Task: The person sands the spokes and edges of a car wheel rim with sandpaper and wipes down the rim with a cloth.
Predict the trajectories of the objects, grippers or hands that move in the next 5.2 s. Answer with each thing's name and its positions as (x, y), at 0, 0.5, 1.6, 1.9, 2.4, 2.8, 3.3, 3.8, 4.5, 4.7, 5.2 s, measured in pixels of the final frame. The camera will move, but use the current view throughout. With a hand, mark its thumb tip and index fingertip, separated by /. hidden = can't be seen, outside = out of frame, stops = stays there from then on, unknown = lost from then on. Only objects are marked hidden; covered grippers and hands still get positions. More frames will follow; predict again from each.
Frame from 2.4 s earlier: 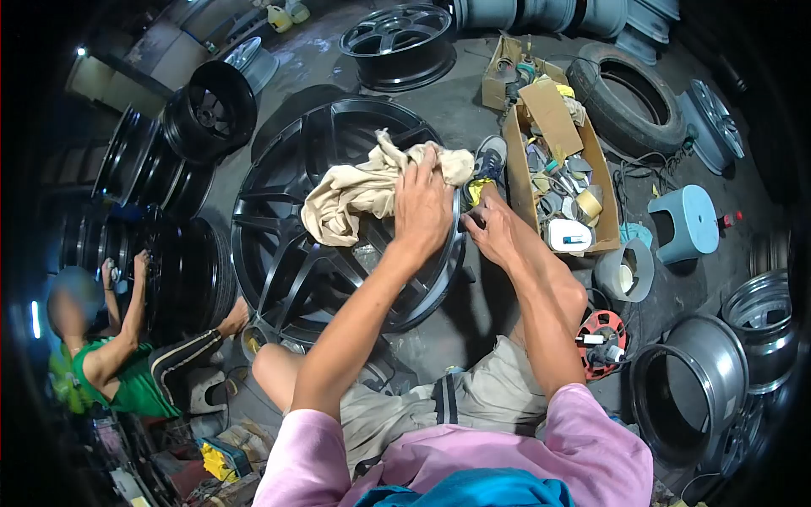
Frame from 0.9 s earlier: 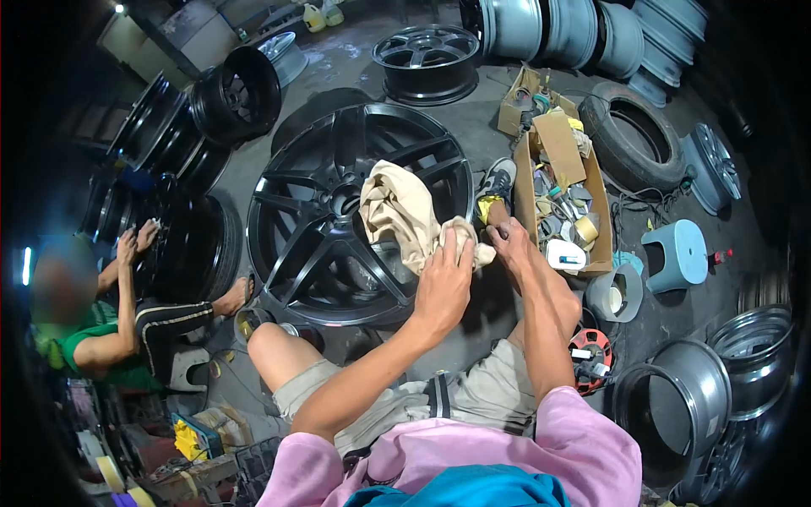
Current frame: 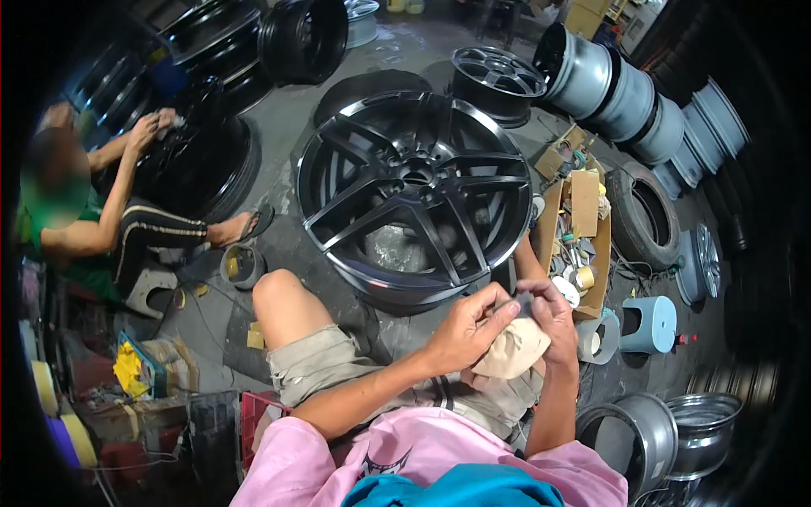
beige wiping cloth: (512, 349) (533, 365) (467, 240) (548, 182) (458, 159) (461, 163) (427, 122) (424, 139) (373, 95) (424, 89) (367, 136)
small dark gray sandpaper piece: (523, 304) (541, 330) hidden hidden hidden hidden hidden hidden hidden hidden hidden
left hand: (514, 312)/(508, 317) (530, 337)/(521, 331) (430, 324)/(428, 310) (459, 302)/(453, 296) (429, 300)/(424, 293) (429, 301)/(424, 292) (411, 289)/(414, 281) (408, 275)/(411, 265) (400, 290)/(404, 285) (400, 287)/(405, 285) (393, 282)/(387, 278)
right hand: (531, 302)/(522, 289) (535, 307)/(526, 290) (458, 287)/(462, 266) (552, 176)/(554, 171) (417, 184)/(443, 173) (432, 161)/(458, 170) (412, 135)/(429, 125) (412, 158)/(423, 140) (364, 96)/(391, 102) (412, 93)/(436, 82) (353, 147)/(365, 136)

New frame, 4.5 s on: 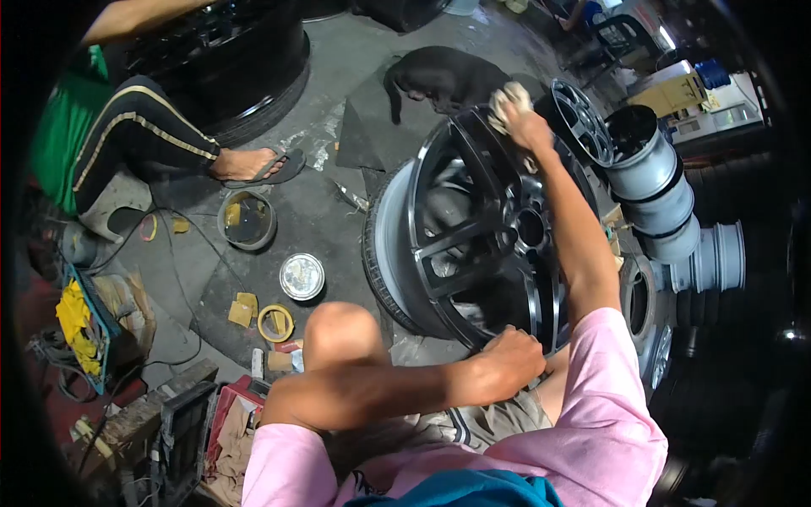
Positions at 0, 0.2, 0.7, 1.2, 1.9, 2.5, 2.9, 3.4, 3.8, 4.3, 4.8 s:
beige wiping cloth: (509, 106) (555, 131) (513, 166) (477, 191) (476, 269) (490, 246) (580, 218) (541, 217) (601, 231) (572, 324) (596, 272)
left hand: (511, 374)/(513, 368) (511, 371)/(513, 367) (524, 377)/(521, 373) (502, 387)/(500, 383) (484, 427)/(482, 413) (524, 333)/(517, 324) (478, 269)/(468, 256) (486, 269)/(472, 257) (517, 335)/(502, 323) (486, 390)/(490, 370) (508, 389)/(508, 376)
right hand: (504, 104)/(519, 123) (545, 128)/(567, 131) (493, 170)/(500, 159) (440, 224)/(452, 194) (469, 312)/(460, 286) (480, 271)/(488, 248) (575, 219)/(576, 219) (572, 271)/(575, 252) (593, 260)/(603, 252) (559, 346)/(572, 340) (604, 270)/(616, 265)

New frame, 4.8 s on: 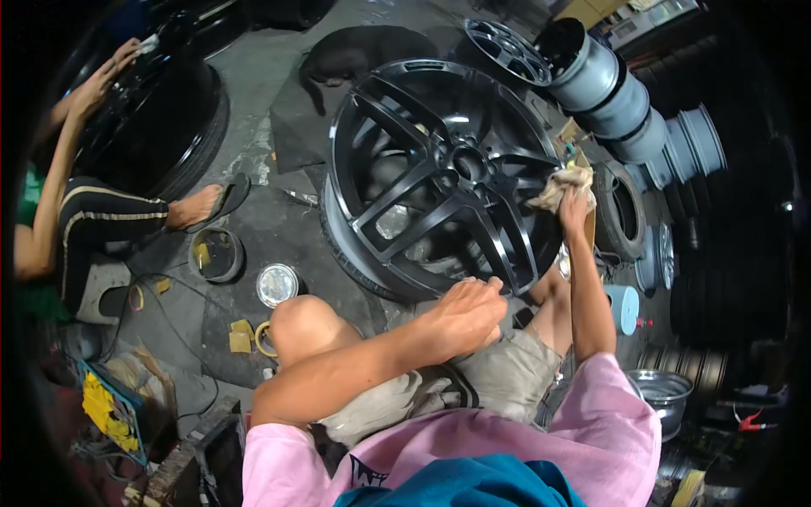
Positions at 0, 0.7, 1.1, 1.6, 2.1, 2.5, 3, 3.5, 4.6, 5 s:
beige wiping cloth: (564, 188) (337, 135) (386, 327) (388, 353) (382, 347) (377, 337) stops
small dark gray sandpaper piece: hidden (295, 116) (280, 129) (337, 135) hidden hidden hidden hidden hidden hidden
red tin can with silver lid: (278, 286) (278, 286) (278, 286) (278, 286) (278, 286) (278, 286) (278, 286) (278, 286) (194, 338) (196, 344)
left hand: (492, 328)/(489, 315) (282, 114)/(289, 133) (269, 122)/(283, 138) (332, 138)/(333, 157) (351, 183)/(333, 196) (303, 289)/(283, 284) (236, 299)/(228, 297) (225, 281)/(217, 272) (205, 340)/(170, 332) (205, 340)/(174, 339)
right hand: (567, 182)/(579, 173) (291, 174)/(309, 158) (369, 367)/(376, 341) (399, 374)/(395, 353) (390, 355)/(385, 344) (330, 313)/(321, 285) (290, 319)/(290, 321) (327, 303)/(326, 295) (229, 260)/(223, 255) (241, 266)/(242, 264)

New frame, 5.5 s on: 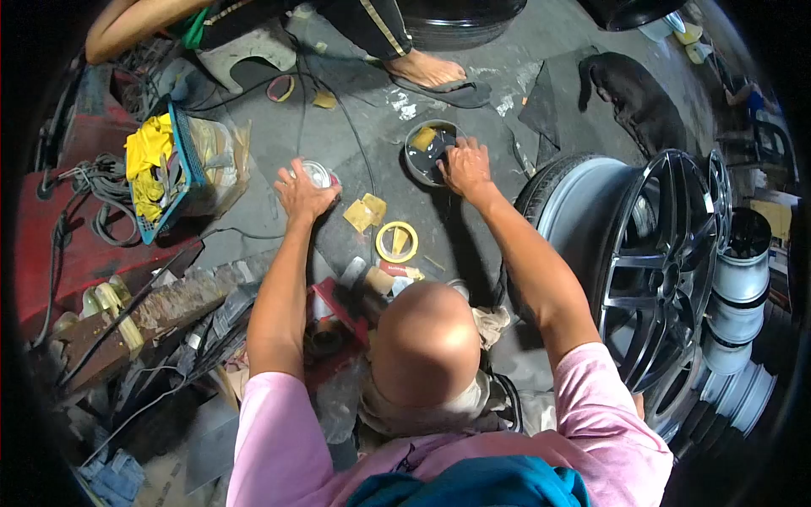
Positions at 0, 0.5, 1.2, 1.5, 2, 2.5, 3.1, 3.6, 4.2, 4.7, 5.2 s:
small dark gray sandpaper piece: hidden hidden hidden hidden hidden hidden hidden hidden hidden (499, 335) (564, 440)
red tin can with silver lid: (316, 179) (316, 177) (316, 177) (316, 177) (316, 177) (316, 177) (315, 177) (316, 176) (323, 186) (322, 200) (322, 200)
wet yellow sandpaper piece: (423, 137) (423, 137) (423, 137) (419, 144) (435, 145) (431, 162) (436, 168) (448, 148) (451, 155) stops
left hand: (334, 189)/(300, 159) (336, 190)/(300, 160) (335, 188)/(301, 160) (336, 189)/(302, 159) (337, 191)/(300, 161) (337, 190)/(302, 160) (338, 191)/(302, 161) (338, 190)/(302, 160) (336, 186)/(297, 157) (370, 150)/(353, 121) (541, 439)/(574, 413)
right hand: (436, 165)/(450, 153) (440, 157)/(444, 145) (431, 153)/(445, 146) (445, 148)/(447, 149) (458, 152)/(456, 145) (443, 171)/(448, 163) (454, 151)/(457, 152) (450, 156)/(454, 147) (504, 260)/(499, 271) (504, 339)/(503, 335) (569, 439)/(569, 436)

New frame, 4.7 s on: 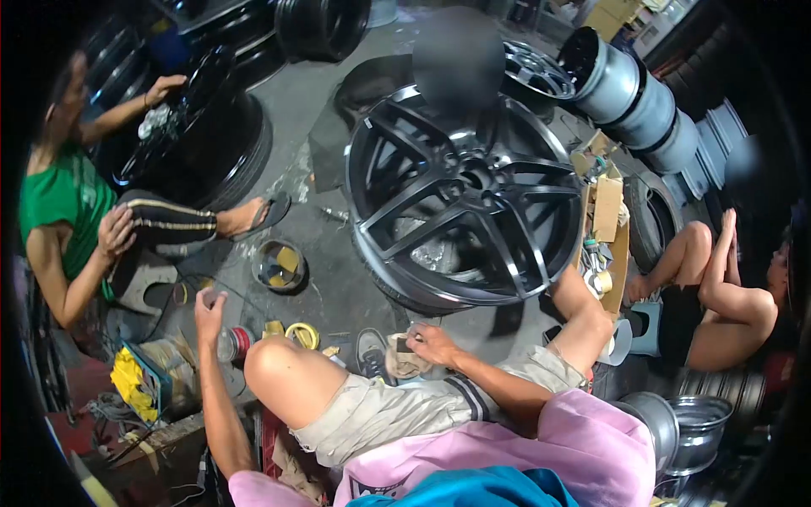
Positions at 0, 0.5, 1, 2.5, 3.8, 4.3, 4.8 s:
beige wiping cloth: (408, 357) (411, 349) (420, 334) (431, 352) (429, 349) stops
small dark gray sandpaper piece: (404, 343) (476, 379) (503, 351) (484, 341) hidden (508, 315) (499, 327)
left hand: (224, 297)/(209, 288) (465, 394)/(475, 350) (496, 398)/(497, 331) (485, 327)/(469, 337) (476, 323)/(462, 337) (468, 314)/(455, 335) (496, 339)/(480, 332)
right hand: (407, 344)/(411, 340) (480, 374)/(479, 372) (509, 352)/(507, 351) (481, 352)/(475, 351) (481, 350)/(476, 346) (508, 320)/(498, 326) (482, 339)/(474, 337)

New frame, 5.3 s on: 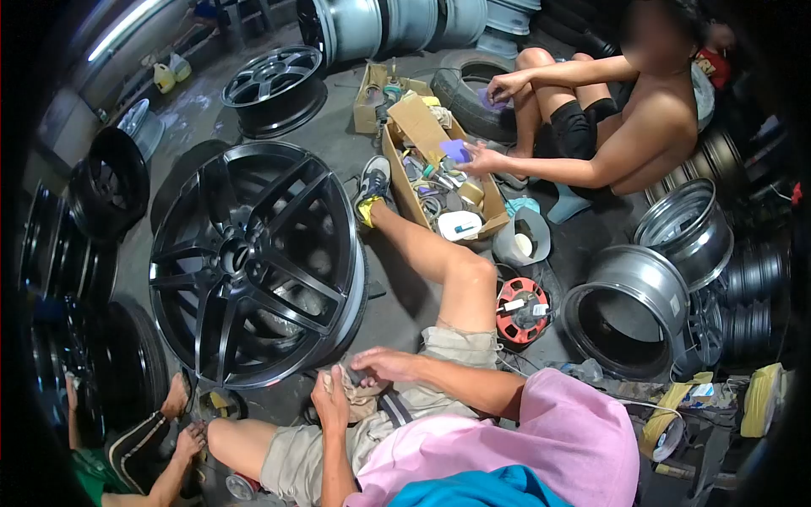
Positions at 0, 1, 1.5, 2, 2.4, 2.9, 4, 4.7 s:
beige wiping cloth: (360, 394) (355, 384) (351, 371) (363, 392) (366, 392) (370, 393) (360, 373) (365, 382)
small dark gray sandpaper piece: (356, 371) (352, 354) (354, 358) (356, 362) (364, 358) (363, 353) hidden hidden
left hand: (333, 367)/(338, 380) (333, 367)/(340, 373) (330, 368)/(333, 368) (361, 377)/(354, 374) (364, 377)/(358, 381) (386, 403)/(369, 394) (364, 378)/(356, 366) (371, 389)/(357, 374)
right hand: (353, 364)/(351, 371) (352, 360)/(351, 354) (359, 356)/(362, 351) (352, 370)/(357, 379) (351, 370)/(361, 373) (353, 363)/(360, 362) (367, 358)/(374, 354) (364, 375)/(360, 375)

